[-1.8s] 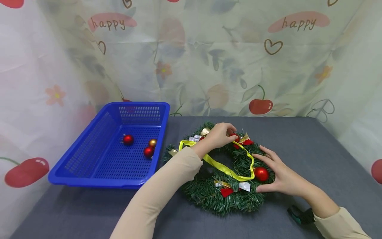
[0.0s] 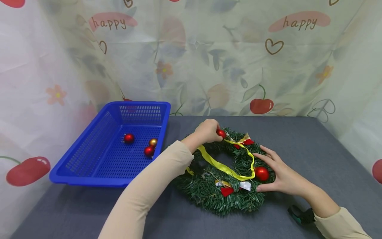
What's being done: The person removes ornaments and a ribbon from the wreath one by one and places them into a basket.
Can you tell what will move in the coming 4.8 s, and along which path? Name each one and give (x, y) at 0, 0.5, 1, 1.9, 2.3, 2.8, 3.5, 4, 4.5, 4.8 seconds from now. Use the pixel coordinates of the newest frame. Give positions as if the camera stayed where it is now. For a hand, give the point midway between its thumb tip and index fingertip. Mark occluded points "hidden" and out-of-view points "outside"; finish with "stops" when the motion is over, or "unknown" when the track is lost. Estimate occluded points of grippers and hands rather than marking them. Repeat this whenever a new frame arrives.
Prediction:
small red ball ornament: (221, 133) (212, 132) (207, 131) (198, 136) (194, 140) (185, 133) (161, 125) (149, 124) (145, 127) (144, 130)
left hand: (219, 137) (211, 134) (206, 133) (198, 137) (194, 140) (185, 133) (162, 126) (150, 124) (146, 127) (146, 130)

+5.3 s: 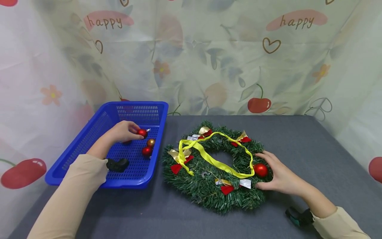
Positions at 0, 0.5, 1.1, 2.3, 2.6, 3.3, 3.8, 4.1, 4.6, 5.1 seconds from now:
small red ball ornament: (142, 133) (141, 136) (138, 146) (138, 138) stops
small red ball ornament: (260, 171) (260, 171) (260, 171) (260, 171) (260, 171) (262, 165) (260, 171) (259, 171) (243, 171) (225, 159)
left hand: (143, 133) (142, 136) (143, 138) (234, 164) (253, 164) (260, 164) (257, 169) (256, 169) (241, 170) (223, 159)

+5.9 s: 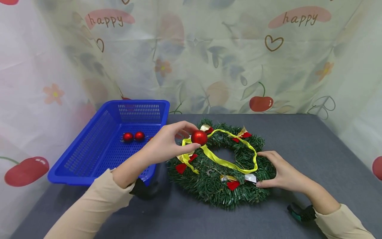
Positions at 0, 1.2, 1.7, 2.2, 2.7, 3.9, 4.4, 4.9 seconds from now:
small red ball ornament: (199, 138) (160, 117) (155, 117) (153, 116) (149, 122) (147, 133) (125, 146) (125, 146)
left hand: (199, 138) (160, 117) (156, 116) (153, 116) (149, 122) (147, 133) (150, 130) (167, 128)

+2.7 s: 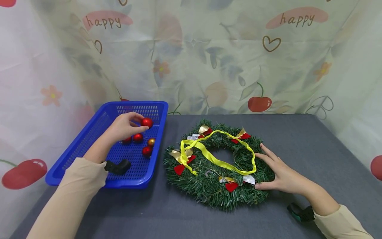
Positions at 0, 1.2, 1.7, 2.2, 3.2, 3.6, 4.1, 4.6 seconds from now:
small red ball ornament: (147, 123) (145, 134) (122, 147) stops
left hand: (148, 124) (146, 134) (148, 131) (166, 129) (200, 140) (204, 141) (202, 143) (200, 141)

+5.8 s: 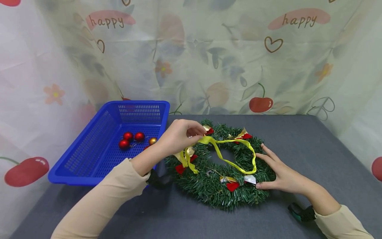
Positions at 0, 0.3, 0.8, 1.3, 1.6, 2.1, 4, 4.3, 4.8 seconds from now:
yellow ribbon: (219, 153) (219, 147) (211, 137) (207, 129) (193, 126) (184, 119) (133, 112) (135, 118) (140, 129)
left hand: (204, 136) (202, 131) (193, 121) (189, 113) (184, 107) (172, 97) (113, 89) (122, 101) (130, 115)

